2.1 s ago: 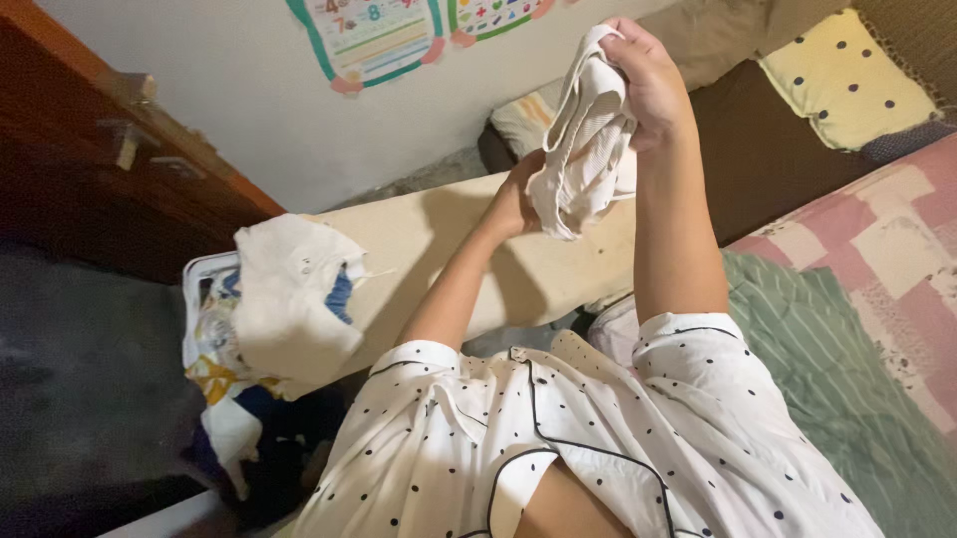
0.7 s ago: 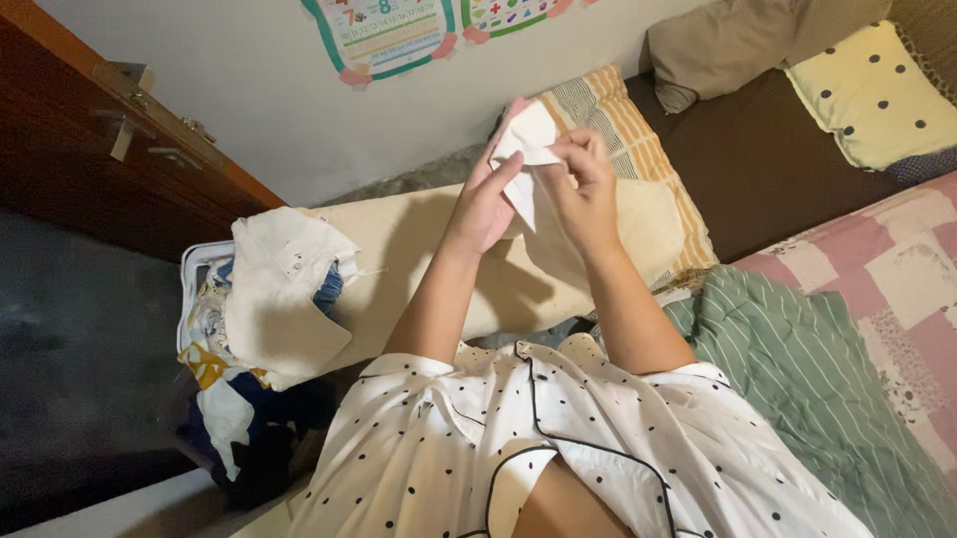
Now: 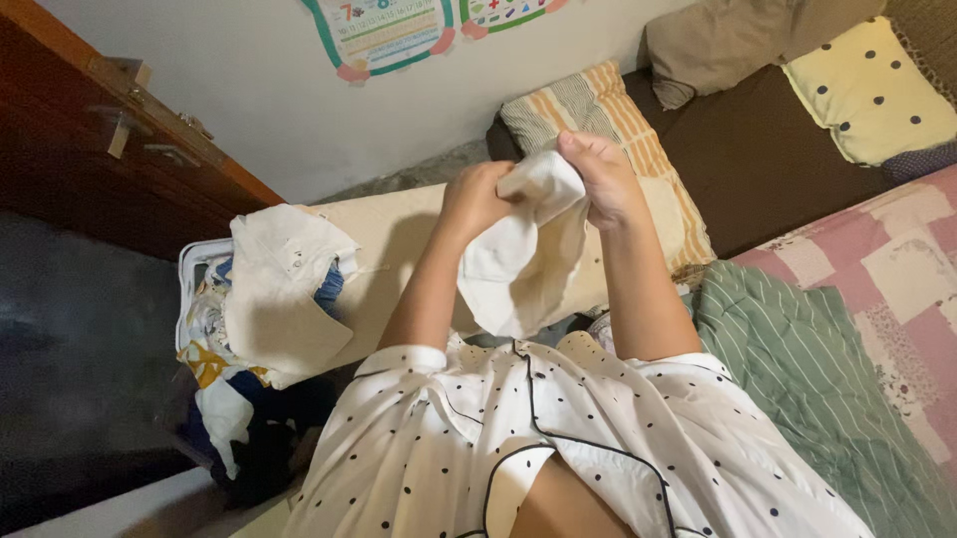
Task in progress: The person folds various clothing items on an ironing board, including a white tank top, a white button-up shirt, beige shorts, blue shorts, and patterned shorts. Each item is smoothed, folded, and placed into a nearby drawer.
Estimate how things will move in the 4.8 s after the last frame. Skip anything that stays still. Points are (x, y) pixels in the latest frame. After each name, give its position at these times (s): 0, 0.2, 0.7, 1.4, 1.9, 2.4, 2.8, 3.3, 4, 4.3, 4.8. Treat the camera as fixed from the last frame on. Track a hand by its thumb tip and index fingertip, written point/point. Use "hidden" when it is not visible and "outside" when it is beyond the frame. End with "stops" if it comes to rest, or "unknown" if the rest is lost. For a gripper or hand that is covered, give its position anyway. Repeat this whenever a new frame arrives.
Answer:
white tank top: (523, 247) (537, 200) (519, 214) (538, 222) (502, 206) (549, 161) (562, 156) (490, 229) (497, 202) (543, 175) (557, 186)
left hand: (512, 192)/(509, 178) (467, 170)/(473, 157) (583, 222)/(597, 194) (588, 203)/(601, 197) (448, 150)/(444, 164) (451, 162)/(430, 167) (500, 186)/(527, 173) (497, 177)/(499, 170) (403, 198)/(416, 188) (446, 186)/(458, 185) (428, 171)/(434, 176)
right hand: (570, 133)/(556, 153) (623, 119)/(604, 133) (491, 197)/(484, 187) (498, 190)/(490, 180) (518, 157)/(492, 159) (674, 109)/(639, 91) (657, 114)/(625, 94) (522, 196)/(528, 141) (576, 226)/(595, 200) (613, 206)/(639, 157) (653, 172)/(672, 146)

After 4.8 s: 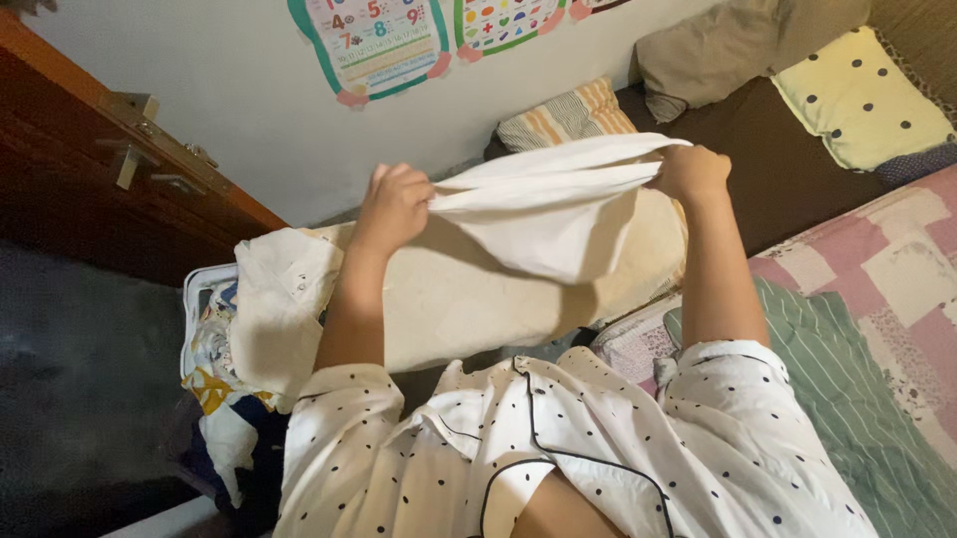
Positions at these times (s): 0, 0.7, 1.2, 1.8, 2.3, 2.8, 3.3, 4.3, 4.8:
white tank top: (550, 202) (495, 144) (503, 106) (512, 264) (522, 273) (524, 272) (515, 249) (514, 226) (505, 190)
left hand: (424, 195)/(430, 199) (314, 134)/(296, 130) (301, 127)/(294, 123) (442, 316)/(428, 306) (473, 254)/(457, 251) (457, 246)/(458, 248) (405, 191)/(409, 192) (415, 218)/(423, 217) (401, 136)/(397, 115)
right hand: (644, 183)/(661, 158) (720, 121)/(750, 52) (698, 109)/(688, 78) (583, 288)/(582, 283) (558, 238)/(567, 250) (566, 233)/(572, 250) (618, 193)/(606, 195) (608, 216)/(599, 206) (627, 114)/(624, 103)

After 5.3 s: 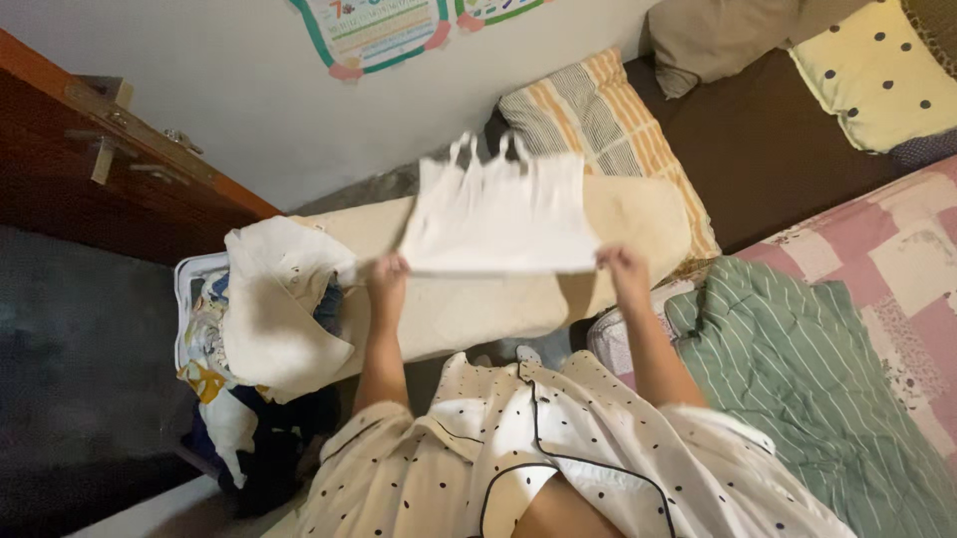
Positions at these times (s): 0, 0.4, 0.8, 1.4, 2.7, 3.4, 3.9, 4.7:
white tank top: (501, 214) (496, 249) (495, 256) (497, 255) (555, 253) (432, 275) outside outside
left hand: (401, 257)/(404, 262) (423, 304)/(416, 305) (420, 312)/(416, 314) (411, 262)/(412, 255) (537, 263)/(519, 234) (413, 303)/(408, 281) outside outside
right hand: (604, 250)/(600, 257) (569, 299)/(578, 294) (565, 318)/(573, 313) (590, 261)/(579, 256) (567, 263)/(571, 251) (448, 261)/(442, 253) outside outside

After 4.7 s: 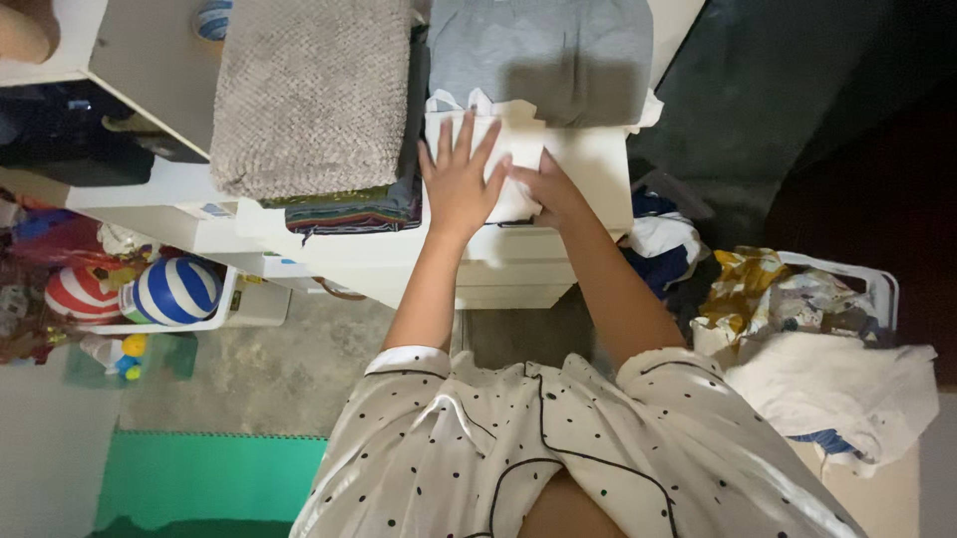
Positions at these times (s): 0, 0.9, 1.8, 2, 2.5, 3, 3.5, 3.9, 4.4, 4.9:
white tank top: (486, 161) (527, 117) stops
white towel with bear face: (830, 392) (818, 355) (849, 508) outside outside outside outside outside outside outside
left hand: (505, 162)/(492, 121) (773, 376)/(799, 352) (955, 517)/outside outside outside (773, 366)/(784, 368) (843, 393)/(861, 380) outside (722, 537)/outside (725, 516)/outside
right hand: (507, 168)/(517, 142) (768, 380)/(798, 392) outside outside outside outside outside outside outside outside

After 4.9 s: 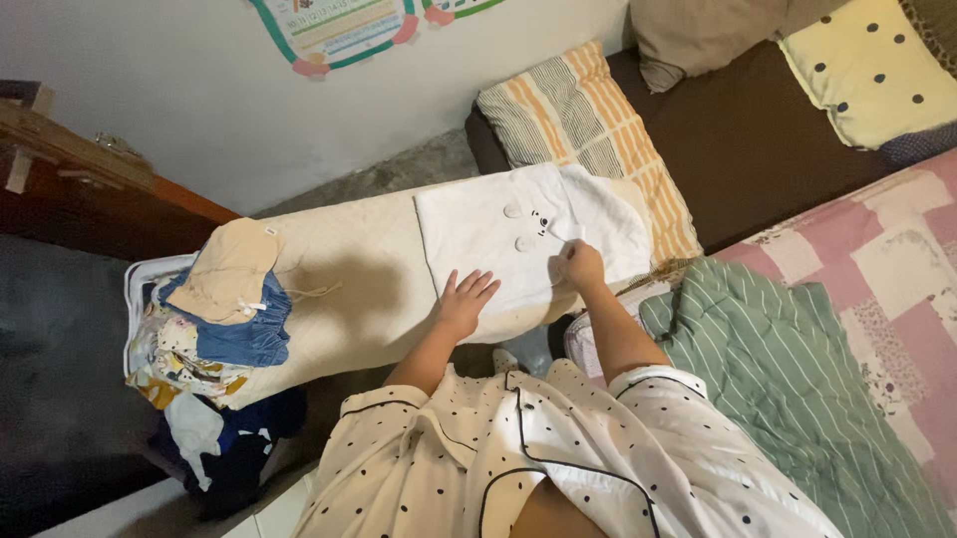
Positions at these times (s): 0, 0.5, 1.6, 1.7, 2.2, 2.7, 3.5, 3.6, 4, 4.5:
white towel with bear face: (531, 236) (545, 227) (451, 228) (458, 274) (485, 261) (497, 260) (284, 385) (218, 488) outside outside
left hand: (468, 307)/(496, 282) (479, 309)/(467, 267) (334, 288)/(337, 294) (366, 323)/(365, 326) (504, 300)/(497, 270) (472, 294)/(446, 272) (271, 459)/(271, 421) outside outside outside
right hand: (558, 252)/(565, 246) (629, 252)/(638, 252) (562, 247)/(573, 220) (553, 289)/(567, 264) (510, 247)/(502, 238) (531, 256)/(541, 221) (307, 392)/(272, 355) (235, 497)/(189, 462) outside outside

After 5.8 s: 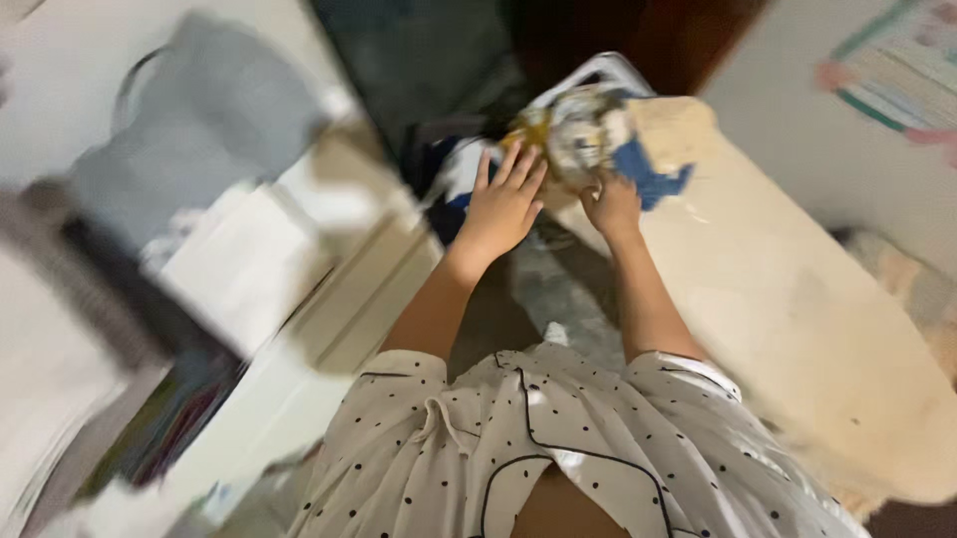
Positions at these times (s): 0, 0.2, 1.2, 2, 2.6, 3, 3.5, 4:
beige shorts: (670, 130) (670, 130) (718, 179) (908, 324) (875, 321) (924, 331) outside outside
left hand: (538, 205)/(540, 165) (590, 202)/(600, 171) (705, 166)/(725, 132) outside (855, 274)/(861, 265) (938, 263)/(944, 251) outside outside
right hand: (580, 189)/(589, 167) (616, 210)/(640, 178) (766, 171)/(760, 167) outside (954, 359)/(951, 352) outside outside outside

